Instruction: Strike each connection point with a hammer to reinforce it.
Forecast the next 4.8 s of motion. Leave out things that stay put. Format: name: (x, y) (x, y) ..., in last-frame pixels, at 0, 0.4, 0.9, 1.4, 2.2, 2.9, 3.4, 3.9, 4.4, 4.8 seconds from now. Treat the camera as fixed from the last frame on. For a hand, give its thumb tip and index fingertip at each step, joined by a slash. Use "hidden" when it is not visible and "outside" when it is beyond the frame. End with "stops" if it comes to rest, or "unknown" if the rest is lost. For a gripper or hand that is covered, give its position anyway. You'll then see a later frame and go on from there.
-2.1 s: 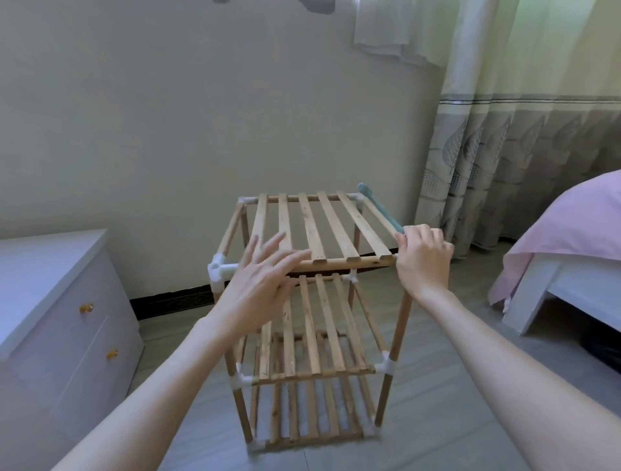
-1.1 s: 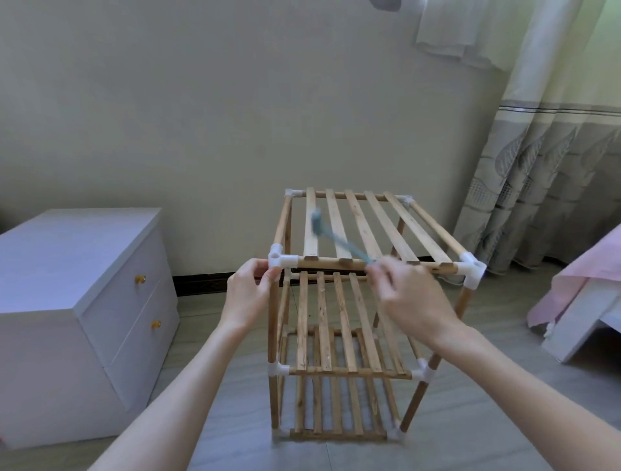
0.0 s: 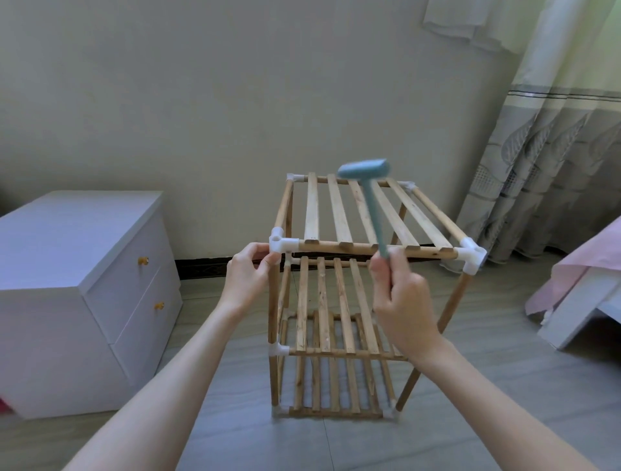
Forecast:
small teal hammer: (372, 202) (326, 334) (321, 341) (317, 357) (352, 329) (348, 323) (366, 354) (401, 315) (389, 253) (418, 192)
three-tier wooden slatted rack: (340, 301) (339, 303) (337, 302) (339, 301) (343, 301) (345, 297) (351, 340) (358, 355) (358, 335) (353, 337)
left hand: (275, 250)/(277, 246) (279, 278)/(279, 268) (279, 280)/(281, 279) (280, 281)/(283, 278) (281, 345)/(281, 333) (294, 290)/(294, 280) (363, 297)/(357, 292) (377, 268)/(361, 258) (307, 258)/(310, 243) (292, 247)/(292, 242)
right hand: (367, 259)/(362, 269) (345, 350)/(346, 357) (333, 366)/(332, 376) (332, 372)/(335, 380) (368, 347)/(366, 331) (358, 350)/(351, 353) (369, 384)/(358, 391) (413, 345)/(406, 356) (408, 274)/(399, 271) (425, 224)/(419, 241)

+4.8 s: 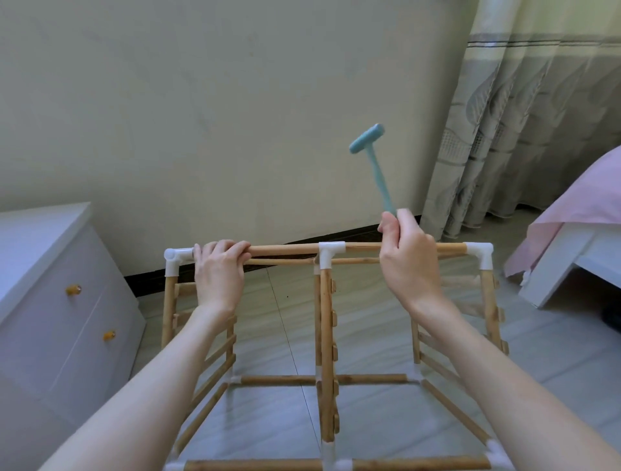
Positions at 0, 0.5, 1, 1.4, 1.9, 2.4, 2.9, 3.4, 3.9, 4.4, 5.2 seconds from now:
small teal hammer: (376, 170) (348, 253) (355, 230) (346, 275) (399, 162) (371, 227) (434, 230) (505, 231) (590, 162) (520, 215) (523, 211)
left hand: (243, 252)/(243, 246) (242, 258)/(243, 251) (240, 260)/(243, 255) (239, 261)/(243, 255) (239, 261)/(244, 255) (330, 280)/(304, 235) (331, 302)/(328, 250) (344, 283)/(327, 243) (337, 281)/(326, 246) (337, 284)/(325, 249) (339, 285)/(327, 251)
right hand: (388, 208)/(384, 230) (374, 259)/(380, 279) (374, 247)/(379, 267) (371, 278)/(376, 294) (398, 206)/(397, 228) (393, 245)/(392, 258) (454, 249)/(452, 268) (528, 243)/(528, 261) (598, 201)/(582, 208) (544, 229)/(537, 249) (552, 224)/(551, 240)

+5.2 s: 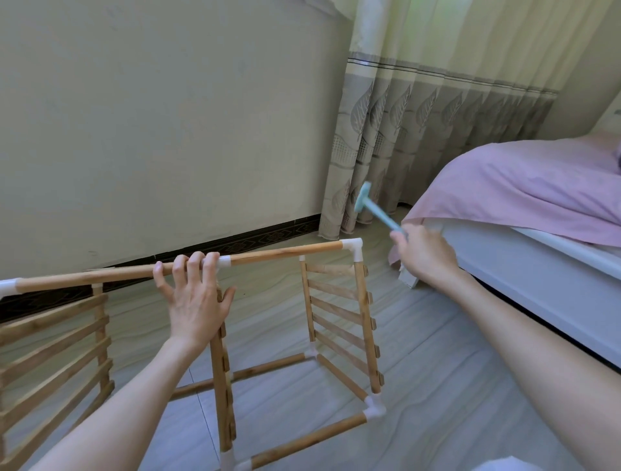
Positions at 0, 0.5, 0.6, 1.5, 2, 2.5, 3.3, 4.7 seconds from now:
small teal hammer: (379, 213) (351, 235) (322, 240) (272, 348) (239, 319) (253, 290) (221, 257) (212, 305)
three-tier wooden slatted rack: (220, 352) (219, 362) (220, 371) (206, 382) (199, 368) (205, 349) (191, 429) (188, 449)
left hand: (226, 293)/(209, 258) (230, 301)/(210, 265) (235, 309)/(212, 271) (221, 431)/(214, 388) (188, 319)/(183, 311) (196, 289)/(205, 293) (194, 370)/(198, 354) (194, 393)/(196, 376)
right hand: (399, 223)/(400, 236) (363, 251)/(363, 267) (336, 259)/(337, 273) (290, 366)/(291, 369) (251, 330)/(251, 343) (264, 305)/(258, 318) (241, 272)/(241, 285) (238, 290)/(246, 308)

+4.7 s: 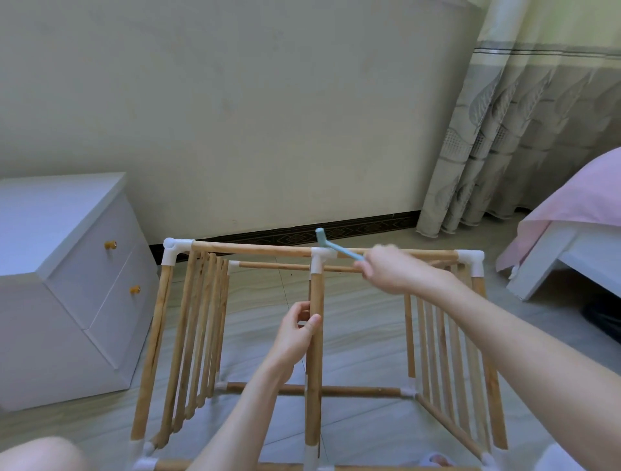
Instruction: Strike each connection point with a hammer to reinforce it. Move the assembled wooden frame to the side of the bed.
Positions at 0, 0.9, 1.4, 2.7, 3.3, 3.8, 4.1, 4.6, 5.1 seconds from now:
small teal hammer: (340, 250) (548, 194) (568, 178) (355, 246) (163, 285) (87, 411) (127, 405) (119, 389) (103, 416)
three-tier wooden slatted rack: (315, 345) (320, 344) (320, 345) (312, 308) (282, 318) (263, 307) (254, 296) (271, 304) (303, 326)
left hand: (317, 314)/(318, 304) (315, 307)/(314, 297) (315, 308)/(314, 298) (310, 263)/(301, 253) (156, 284)/(163, 285) (74, 440)/(82, 424) (113, 423)/(122, 413) (123, 401)/(126, 392) (205, 335)/(215, 351)
right hand: (360, 240)/(363, 257) (541, 229)/(540, 245) (557, 215)/(555, 228) (368, 266)/(359, 273) (185, 263)/(173, 281) (140, 298)/(146, 284) (145, 301)/(156, 300) (164, 298)/(165, 289) (297, 315)/(306, 300)

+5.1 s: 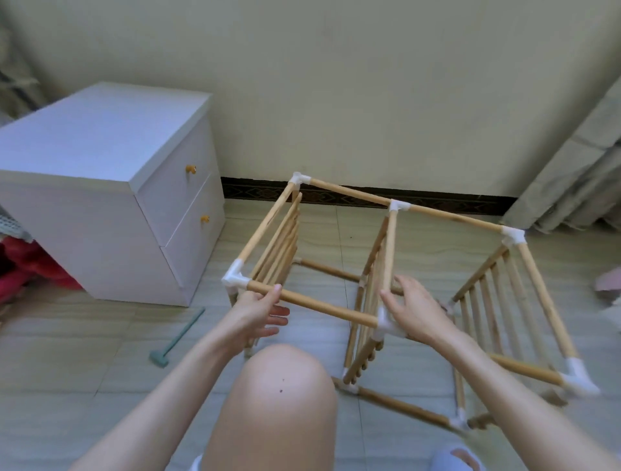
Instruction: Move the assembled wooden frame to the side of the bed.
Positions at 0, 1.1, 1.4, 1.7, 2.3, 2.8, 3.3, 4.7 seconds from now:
three-tier wooden slatted rack: (378, 301) (361, 251) (350, 236) (349, 229) (379, 202) outside hidden hidden
left hand: (279, 285)/(284, 302) (311, 242)/(298, 231) (291, 198)/(290, 213) (281, 196)/(293, 211) (303, 153)/(316, 166) outside unknown
right hand: (379, 290)/(387, 274) (420, 224)/(418, 224) (413, 189)/(418, 200) (409, 189)/(401, 203) (459, 171)/(450, 181) outside unknown

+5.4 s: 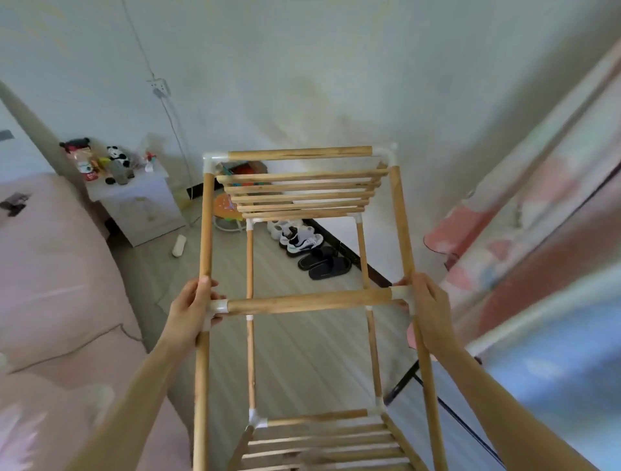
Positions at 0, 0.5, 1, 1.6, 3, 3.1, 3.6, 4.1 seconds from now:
three-tier wooden slatted rack: (309, 303) (315, 246) (318, 270) (325, 278) (309, 299) (310, 298) (336, 272) (376, 245)
left hand: (207, 275)/(219, 283) (260, 232)/(267, 235) (281, 255)/(286, 261) (289, 265)/(293, 270) (251, 309)/(252, 307) (252, 309)/(251, 307) (284, 275)/(283, 274) (328, 240)/(329, 239)
right hand: (408, 277)/(394, 286) (372, 245)/(364, 246) (360, 277)/(353, 277) (365, 296)/(358, 295) (343, 358)/(335, 355) (340, 350)/(336, 353) (357, 318)/(359, 322) (393, 286)/(392, 294)

